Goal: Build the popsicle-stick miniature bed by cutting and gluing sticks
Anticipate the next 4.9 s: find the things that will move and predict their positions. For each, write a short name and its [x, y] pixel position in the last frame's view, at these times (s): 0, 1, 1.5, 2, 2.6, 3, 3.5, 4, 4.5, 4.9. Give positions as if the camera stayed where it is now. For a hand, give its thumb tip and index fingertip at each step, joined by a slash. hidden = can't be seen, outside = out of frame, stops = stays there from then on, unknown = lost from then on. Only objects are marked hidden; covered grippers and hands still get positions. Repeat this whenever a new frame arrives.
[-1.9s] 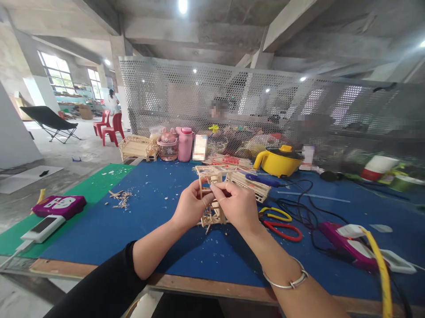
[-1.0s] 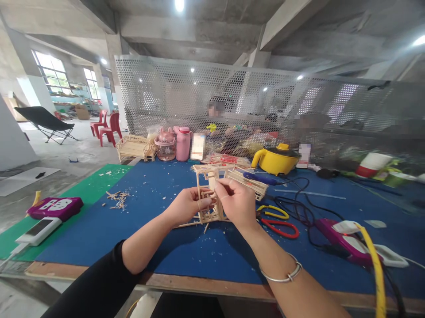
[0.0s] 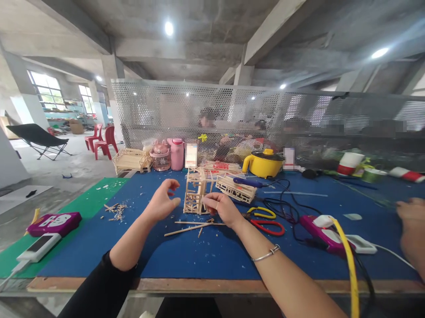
blue-handled cutting pliers: hidden [238, 213] [239, 196] [223, 209] [229, 205] [230, 216] [225, 224] [225, 223] [224, 226] [220, 229]
short wooden stick piece: [203, 198] [197, 202] [197, 201] [204, 200] [214, 210] [208, 204] [210, 208] [211, 210] stops
left hand: [184, 199]/[183, 189] [200, 201]/[198, 212] [200, 201]/[199, 211] [203, 203]/[205, 212] [209, 212]/[212, 219] [206, 206]/[208, 215] [209, 209]/[210, 218] [209, 212]/[209, 222] stops
right hand: [202, 199]/[204, 206] [236, 208]/[240, 207] [241, 198]/[240, 194] [217, 224]/[217, 210] [223, 235]/[218, 192] [239, 238]/[227, 200] [236, 245]/[219, 206] [238, 246]/[220, 208] [235, 244]/[218, 213] [233, 260]/[212, 240]

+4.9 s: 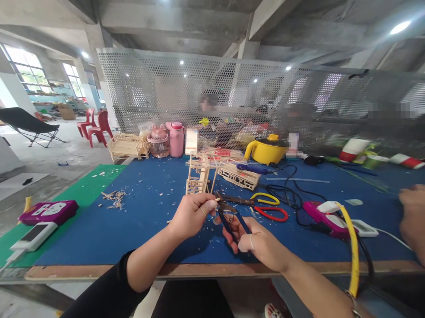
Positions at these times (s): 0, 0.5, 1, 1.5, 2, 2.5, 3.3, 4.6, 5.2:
blue-handled cutting pliers: [230, 219] [234, 207] [236, 221] [236, 221] [236, 221] [236, 221] hidden hidden hidden
short wooden stick piece: [216, 201] [207, 201] [205, 195] [207, 188] hidden hidden [200, 188] [220, 178] [205, 181]
left hand: [217, 200]/[218, 212] [207, 200]/[206, 214] [205, 191]/[207, 193] [191, 179]/[192, 177] [206, 188]/[210, 201] [203, 189]/[204, 202] [198, 186]/[204, 183] [204, 175]/[199, 166] [209, 179]/[204, 171]
right hand: [242, 249]/[219, 229] [243, 216]/[240, 197] [211, 201]/[209, 200] [205, 189]/[203, 191] [215, 235]/[216, 234] [239, 189]/[230, 184] [194, 196]/[191, 192] [216, 179]/[214, 178] [205, 183]/[203, 182]

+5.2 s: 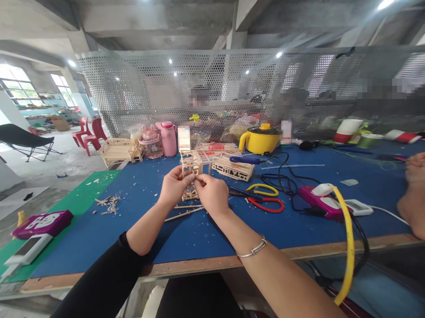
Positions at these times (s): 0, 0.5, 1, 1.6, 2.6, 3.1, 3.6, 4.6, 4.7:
right hand: [196, 178]/[194, 178] [197, 179]/[194, 179] [199, 184]/[201, 170] [200, 183]/[201, 169] [202, 182]/[202, 166] [201, 182]/[202, 167] [201, 182]/[203, 167] [212, 186]/[212, 164] [214, 183]/[213, 165]

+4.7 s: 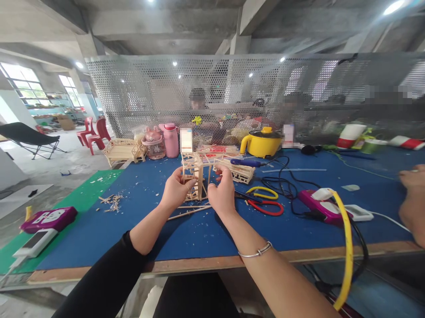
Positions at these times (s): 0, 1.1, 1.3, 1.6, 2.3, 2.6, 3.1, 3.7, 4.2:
blue hot glue gun: [248, 162] [248, 162] [248, 162] [248, 162] [243, 162] [243, 162] [239, 169] [229, 183] [224, 184]
short wooden stick piece: [192, 178] [191, 177] [208, 175] [215, 205] stops
left hand: [198, 179]/[193, 169] [200, 183]/[196, 170] [197, 189]/[193, 167] [191, 181]/[186, 167] [178, 171]/[184, 173] [191, 178]/[193, 179] [190, 179]/[191, 178] [187, 178]/[188, 176] [186, 176]/[187, 175]
right hand: [214, 184]/[214, 167] [197, 176]/[194, 175] [208, 178]/[206, 180] [220, 202]/[220, 206] [242, 162]/[241, 149] [240, 167]/[234, 159] unknown

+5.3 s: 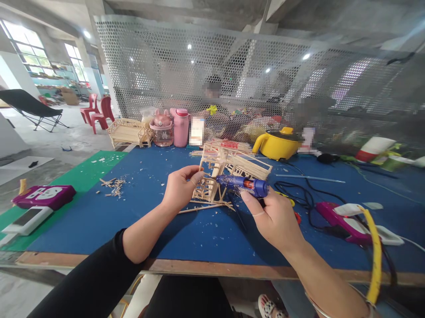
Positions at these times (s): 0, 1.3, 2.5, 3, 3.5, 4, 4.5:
blue hot glue gun: [244, 185] [248, 176] [246, 178] [242, 165] [231, 163] [278, 157] [257, 162]
left hand: [203, 173]/[204, 171] [203, 171]/[204, 170] [203, 171]/[203, 169] [198, 160]/[197, 163] [196, 160]/[196, 162] [198, 161]/[198, 162] [199, 163]/[200, 162]
right hand: [242, 192]/[241, 189] [245, 184]/[241, 179] [244, 187]/[242, 180] [240, 174]/[239, 168] [231, 170]/[231, 165] [271, 165]/[275, 156] [248, 165]/[252, 153]

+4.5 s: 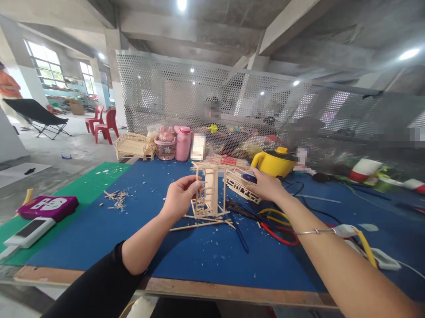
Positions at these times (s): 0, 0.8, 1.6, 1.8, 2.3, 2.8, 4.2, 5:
short wooden stick piece: [230, 224] [227, 222] [212, 188] [211, 188] [210, 189] [209, 190] hidden hidden
left hand: [202, 181]/[203, 179] [202, 183]/[203, 180] [204, 186]/[206, 184] [206, 188]/[207, 187] [206, 190]/[208, 191] [207, 190]/[208, 191] [211, 195]/[205, 177] [218, 191]/[207, 177]
right hand: [247, 183]/[250, 171] [230, 218]/[231, 225] [219, 184]/[217, 185] [217, 187]/[215, 186] [216, 189]/[215, 189] [215, 189]/[214, 189] [234, 189]/[234, 186] [222, 196]/[224, 191]

